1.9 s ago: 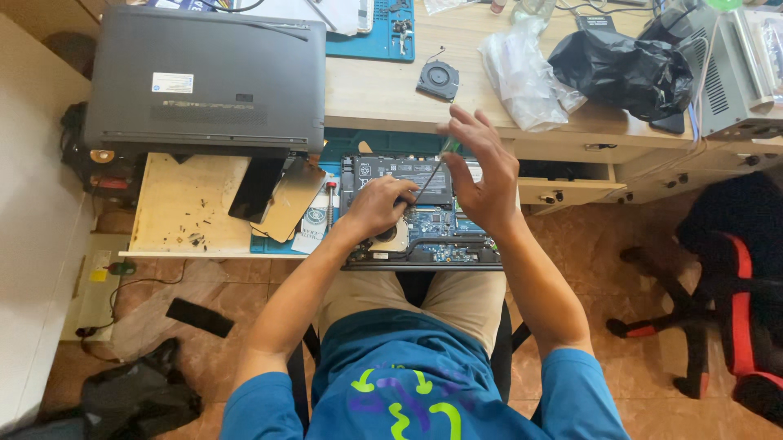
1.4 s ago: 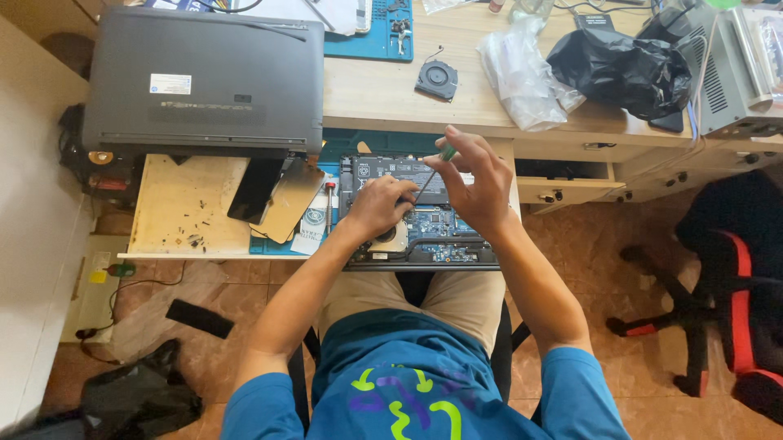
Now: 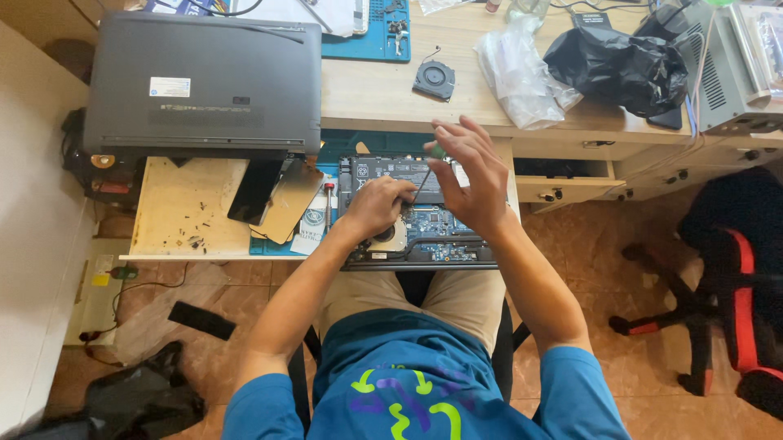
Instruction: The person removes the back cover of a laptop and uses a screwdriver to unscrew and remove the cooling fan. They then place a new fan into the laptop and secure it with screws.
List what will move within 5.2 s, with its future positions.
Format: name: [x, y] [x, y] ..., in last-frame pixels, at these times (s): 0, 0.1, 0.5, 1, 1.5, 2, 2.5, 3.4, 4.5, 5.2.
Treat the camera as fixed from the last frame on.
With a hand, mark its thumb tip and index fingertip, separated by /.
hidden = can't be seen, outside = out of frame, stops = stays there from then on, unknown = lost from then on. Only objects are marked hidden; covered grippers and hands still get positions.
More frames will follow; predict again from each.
green-handled screwdriver: [427, 175] [430, 176] [429, 172] [431, 174] [426, 173] [430, 171] [436, 166] [502, 151] [510, 150] [514, 151]
left hand: [399, 201]/[415, 191] [398, 200]/[415, 190] [397, 201]/[414, 189] [396, 200]/[409, 185] [404, 208]/[415, 198] [406, 209]/[417, 192] [409, 209]/[416, 190] [408, 169]/[405, 168] [409, 173]/[406, 160] [405, 173]/[401, 155]
right hand: [426, 160]/[432, 131] [422, 160]/[439, 133] [427, 159]/[430, 131] [430, 162]/[445, 133] [432, 161]/[436, 128] [434, 159]/[444, 125] [442, 154]/[456, 118] [546, 142]/[596, 121] [556, 141]/[607, 125] [565, 143]/[614, 132]

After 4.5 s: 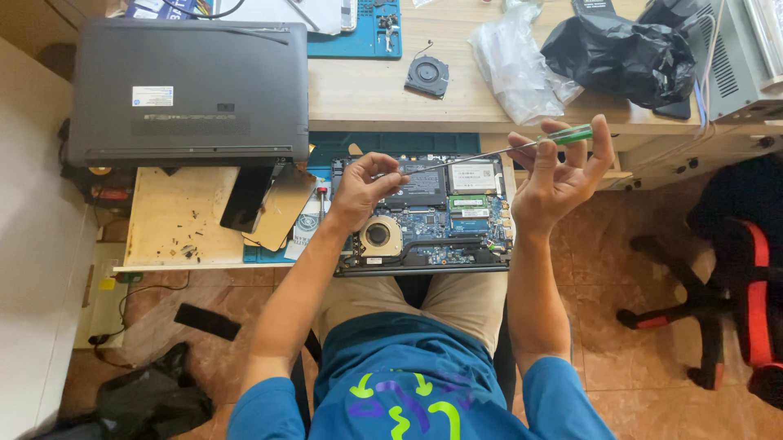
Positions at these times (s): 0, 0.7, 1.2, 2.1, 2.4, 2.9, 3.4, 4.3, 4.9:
green-handled screwdriver: [502, 152] [507, 152] [506, 152] [493, 155] [451, 171] [431, 174] [431, 174] [422, 181] [423, 177]
left hand: [400, 176]/[397, 163] [396, 176]/[392, 158] [398, 174]/[395, 158] [386, 164]/[422, 178] [389, 175]/[420, 193] [389, 174]/[418, 193] [387, 174]/[417, 193] [405, 208]/[413, 198] [404, 206]/[412, 193]
right hand: [551, 141]/[604, 124] [561, 144]/[612, 131] [541, 145]/[608, 125] [512, 143]/[586, 106] [457, 164]/[492, 118] [441, 169]/[459, 125] [439, 168]/[457, 125] [428, 178]/[435, 140] [422, 171]/[441, 126]

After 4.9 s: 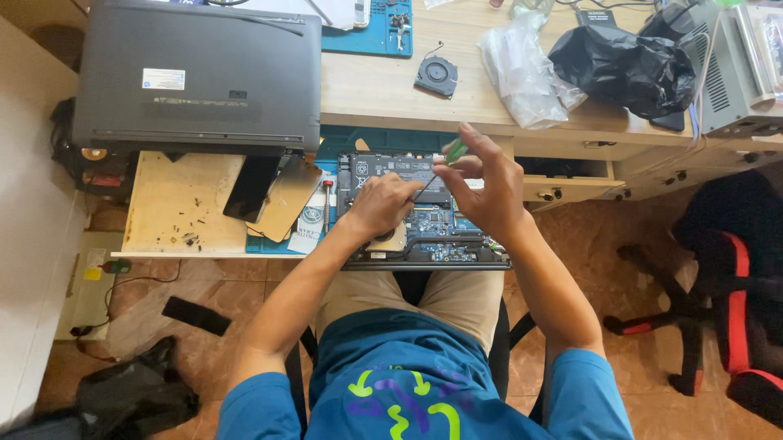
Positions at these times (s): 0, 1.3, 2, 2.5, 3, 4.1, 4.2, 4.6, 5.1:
left hand: [409, 204]/[418, 191] [408, 203]/[419, 188] [408, 203]/[417, 189] [408, 204]/[415, 192] [401, 202]/[415, 191] [393, 195]/[412, 181] stops
right hand: [438, 167]/[461, 122] [439, 148]/[461, 120] [446, 147]/[453, 121] [444, 153]/[447, 124] [438, 153]/[443, 126] [437, 155]/[447, 133] [431, 158]/[452, 134] [442, 152]/[449, 131] [438, 157]/[437, 138]

